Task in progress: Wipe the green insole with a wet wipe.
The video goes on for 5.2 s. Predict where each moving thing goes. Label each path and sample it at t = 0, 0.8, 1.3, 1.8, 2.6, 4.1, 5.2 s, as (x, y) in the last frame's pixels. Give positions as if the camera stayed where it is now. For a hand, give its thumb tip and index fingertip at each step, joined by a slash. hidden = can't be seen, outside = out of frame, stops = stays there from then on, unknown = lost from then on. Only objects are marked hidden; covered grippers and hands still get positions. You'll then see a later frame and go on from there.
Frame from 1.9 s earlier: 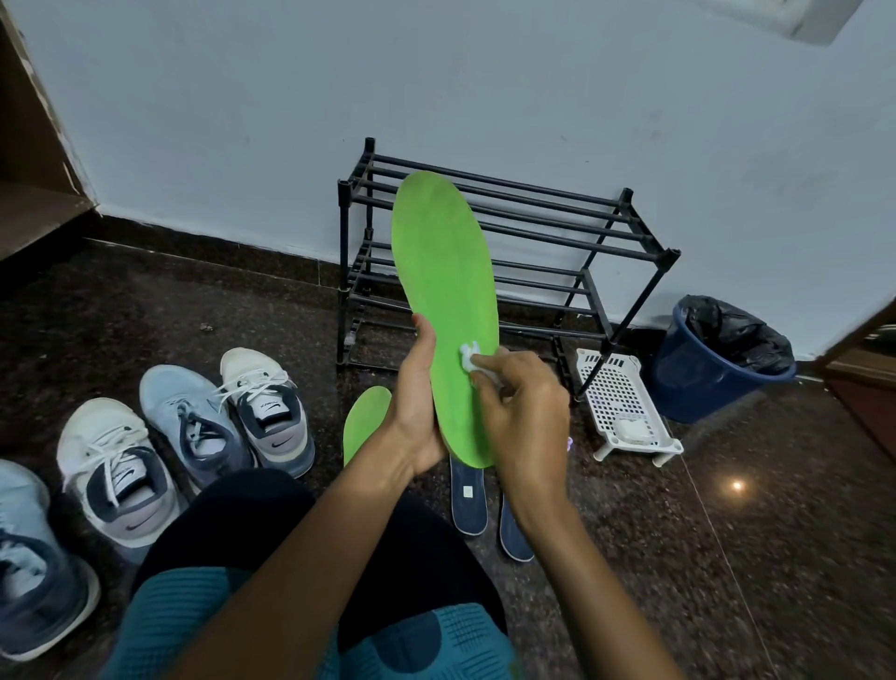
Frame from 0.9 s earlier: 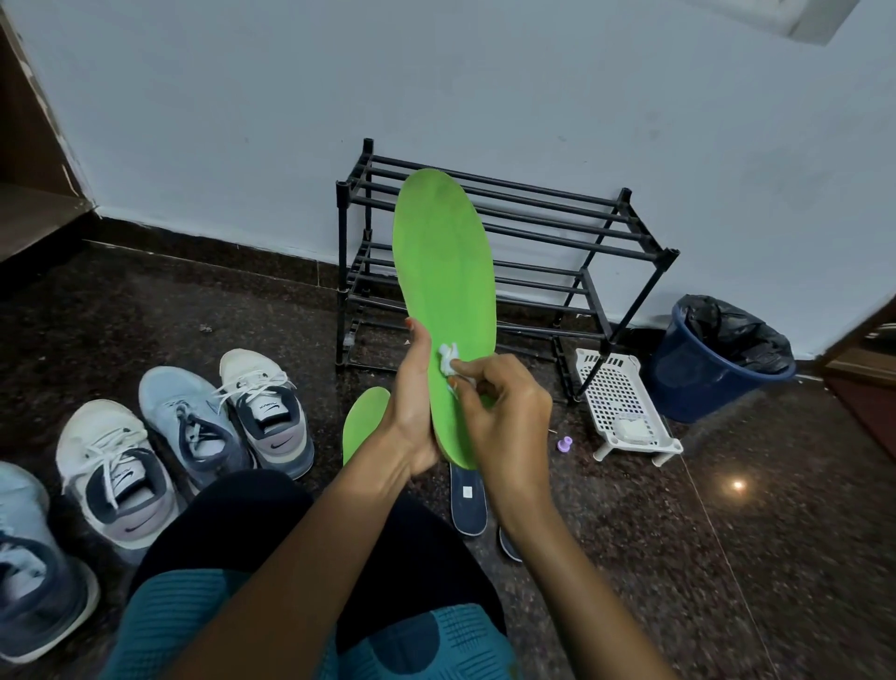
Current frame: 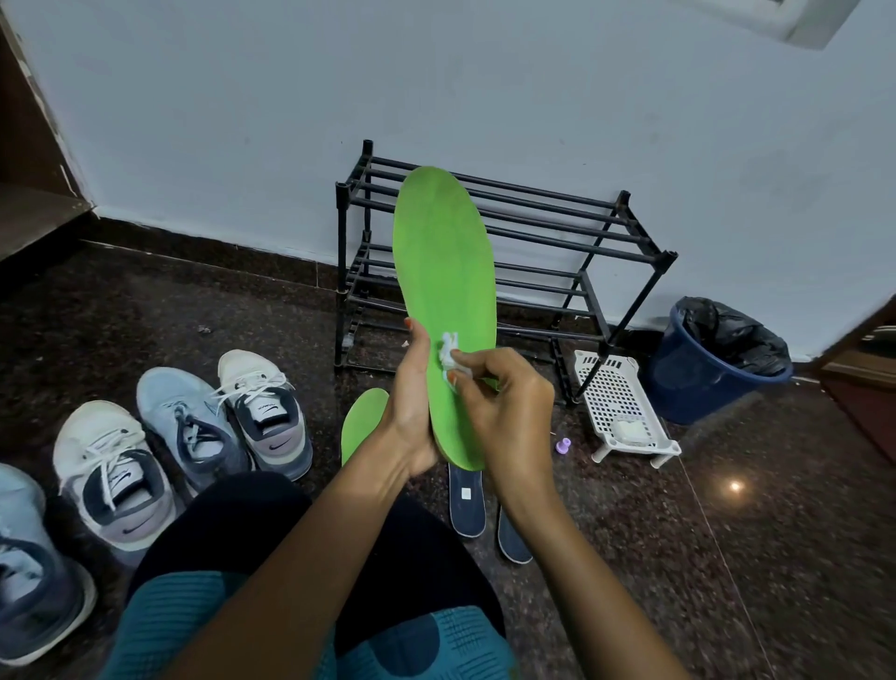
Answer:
green insole: (451, 308) (435, 302) (434, 302) (435, 299) (437, 296) (449, 303) (434, 307)
crumpled white wet wipe: (449, 352) (428, 380) (427, 378) (431, 373) (444, 374) (435, 364) (442, 382)
left hand: (417, 319)/(493, 351) (400, 312)/(482, 340) (397, 307)/(482, 338) (399, 305)/(483, 338) (401, 304)/(486, 339) (411, 312)/(491, 347) (396, 309)/(485, 339)
right hand: (452, 373)/(450, 358) (433, 407)/(430, 390) (432, 400)/(429, 386) (436, 397)/(431, 380) (448, 392)/(445, 377) (444, 384)/(432, 365) (450, 402)/(444, 385)

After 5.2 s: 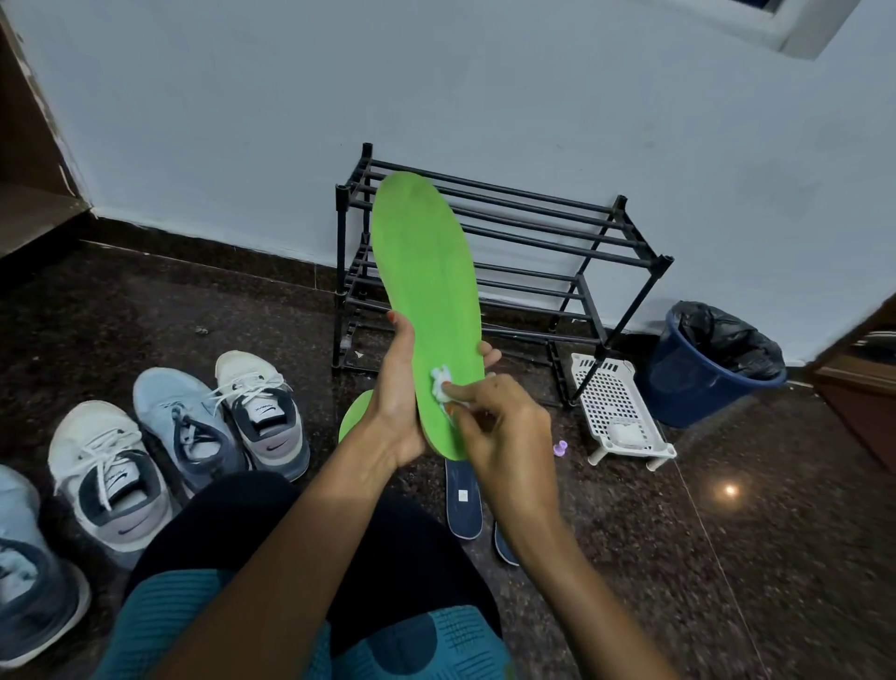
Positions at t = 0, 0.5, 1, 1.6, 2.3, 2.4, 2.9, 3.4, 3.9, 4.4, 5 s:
green insole: (434, 308) (433, 305) (437, 303) (424, 299) (415, 298) (417, 295) (420, 297) (420, 299) (420, 300) (426, 300) (436, 302)
crumpled white wet wipe: (441, 383) (449, 382) (454, 386) (441, 406) (444, 405) (457, 398) (456, 404) (453, 407) (440, 410) (441, 408) (451, 382)
left hand: (395, 310)/(484, 340) (397, 309)/(480, 340) (398, 311)/(480, 340) (390, 309)/(473, 326) (381, 308)/(470, 318) (383, 310)/(472, 319) (386, 310)/(473, 322) (388, 309)/(476, 321) (388, 308)/(476, 321) (393, 309)/(480, 328) (398, 314)/(483, 341)
right hand: (449, 403)/(443, 385) (457, 402)/(449, 382) (459, 405)/(453, 387) (445, 425)/(440, 409) (449, 422)/(443, 408) (459, 417)/(454, 404) (457, 423)/(452, 407) (455, 425)/(449, 412) (446, 426)/(440, 413) (449, 425)/(439, 408) (460, 397)/(453, 382)

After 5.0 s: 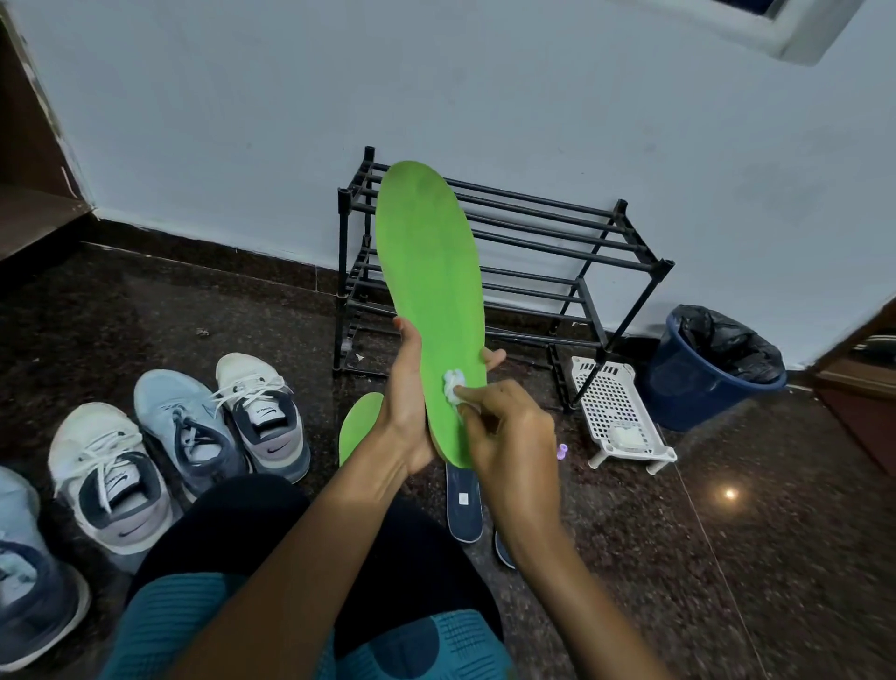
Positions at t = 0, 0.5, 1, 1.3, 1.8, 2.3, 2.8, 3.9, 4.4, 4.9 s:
green insole: (438, 306) (454, 312) (455, 310) (441, 311) (456, 312) (456, 312) (434, 304) (435, 321) (459, 352) (462, 356)
crumpled white wet wipe: (454, 386) (466, 362) (471, 355) (453, 379) (465, 353) (466, 358) (447, 405) (440, 373) (477, 284) (479, 274)
left hand: (401, 318)/(486, 344) (419, 326)/(492, 350) (418, 323)/(492, 346) (405, 320)/(496, 349) (417, 323)/(487, 346) (421, 324)/(492, 351) (397, 313)/(483, 335) (395, 295)/(478, 320) (428, 307)/(486, 323) (424, 310)/(485, 324)
right hand: (462, 401)/(455, 385) (474, 372)/(469, 364) (474, 365)/(471, 357) (464, 392)/(454, 378) (478, 365)/(467, 351) (477, 371)/(467, 357) (458, 420)/(446, 410) (453, 386)/(441, 376) (478, 297)/(478, 283) (485, 288)/(481, 272)

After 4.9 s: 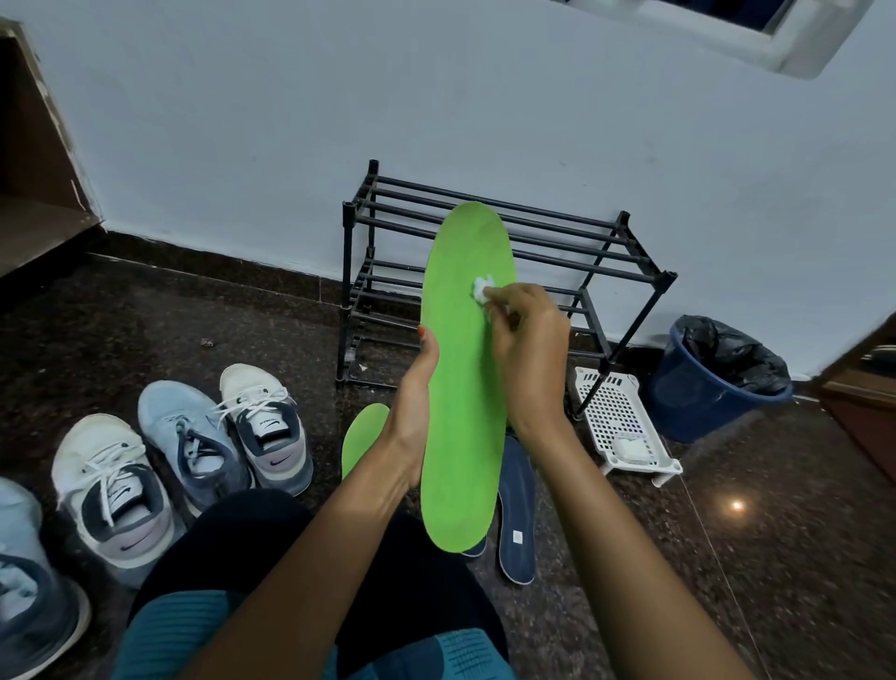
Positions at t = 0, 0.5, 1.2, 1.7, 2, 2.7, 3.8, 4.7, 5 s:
green insole: (466, 370) (468, 376) (459, 376) (472, 389) (481, 390) (495, 398) (474, 384) (471, 380) (459, 359)
crumpled white wet wipe: (483, 289) (485, 291) (443, 317) (465, 298) (472, 288) (506, 268) (483, 308) (491, 317) (439, 379)
left hand: (428, 325)/(489, 338) (436, 328)/(497, 345) (450, 319)/(478, 349) (453, 331)/(470, 332) (467, 333)/(480, 334) (495, 340)/(500, 365) (454, 322)/(507, 339) (435, 325)/(495, 349) (421, 327)/(476, 359)
right hand: (489, 303)/(485, 286) (495, 302)/(488, 287) (458, 329)/(449, 313) (470, 311)/(463, 298) (485, 299)/(473, 285) (518, 276)/(506, 263) (495, 322)/(484, 305) (502, 333)/(492, 315) (450, 396)/(435, 380)

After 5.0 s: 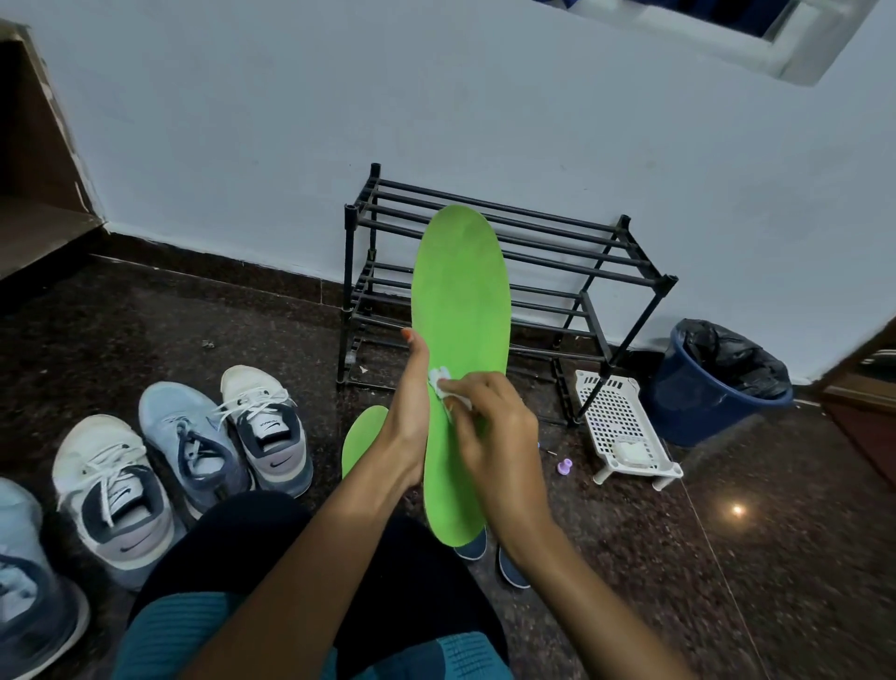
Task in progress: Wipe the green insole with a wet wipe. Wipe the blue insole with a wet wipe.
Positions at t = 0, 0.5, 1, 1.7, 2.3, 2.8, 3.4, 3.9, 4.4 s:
green insole: (459, 362) (452, 361) (442, 357) (429, 348) (440, 357) (465, 325) (421, 492) (412, 497) (411, 494)
crumpled white wet wipe: (440, 381) (430, 385) (429, 406) (439, 434) (487, 406) (501, 371) (441, 504) (428, 509) (443, 495)
left hand: (422, 330)/(477, 362) (406, 324)/(453, 360) (388, 322)/(465, 356) (377, 322)/(466, 346) (400, 320)/(476, 345) (475, 327)/(482, 319) (431, 511)/(420, 489) (423, 510)/(412, 489) (419, 498)/(409, 476)
right hand: (450, 398)/(436, 382) (440, 403)/(426, 383) (436, 424)/(423, 403) (450, 449)/(437, 437) (488, 408)/(476, 388) (496, 372)/(498, 366) (440, 494)/(441, 494) (429, 498)/(427, 497) (438, 489)/(440, 489)

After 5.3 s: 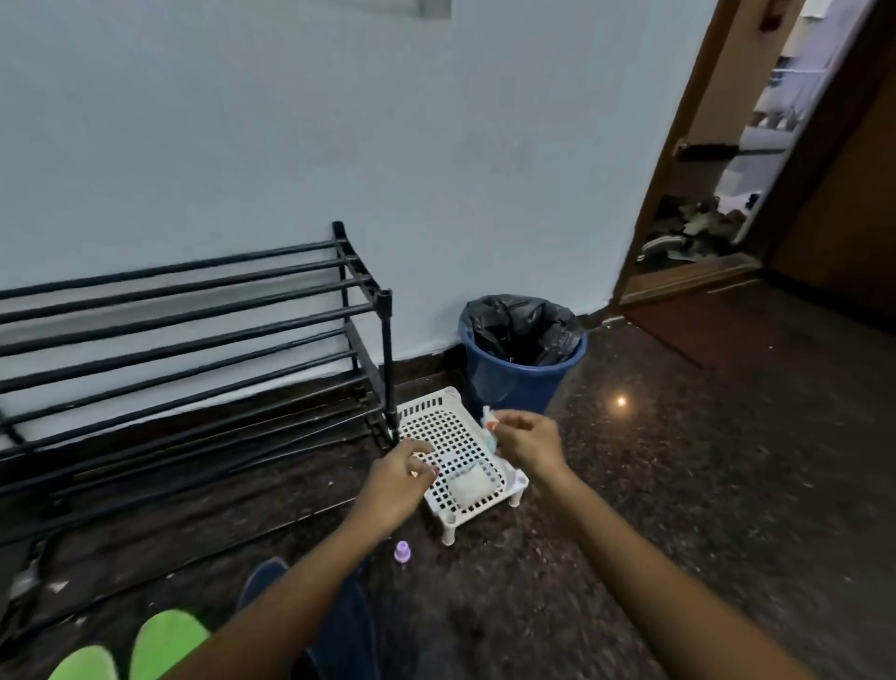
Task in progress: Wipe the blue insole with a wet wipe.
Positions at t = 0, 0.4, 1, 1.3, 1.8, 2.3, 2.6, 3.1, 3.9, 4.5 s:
crumpled white wet wipe: (489, 423) (543, 336) (512, 359) (512, 359) hidden hidden hidden hidden hidden hidden
folded white wet wipe: (470, 485) (470, 485) (470, 485) (470, 485) (470, 485) (464, 486) (470, 478) (482, 460) (420, 481) outside
left hand: (432, 468)/(433, 450) (498, 394)/(504, 386) (483, 363)/(490, 359) (475, 388)/(480, 383) (436, 469)/(451, 467) (444, 489)/(450, 482) (455, 490)/(466, 478) (454, 475)/(460, 462) (415, 506)/(413, 512) (115, 637)/(143, 658)
right hand: (488, 425)/(488, 421) (542, 331)/(544, 331) (527, 332)/(523, 329) (497, 412)/(491, 414) (469, 482)/(468, 481) (476, 470)/(474, 478) (479, 468)/(479, 481) (503, 451)/(496, 452) (442, 460)/(426, 458) outside

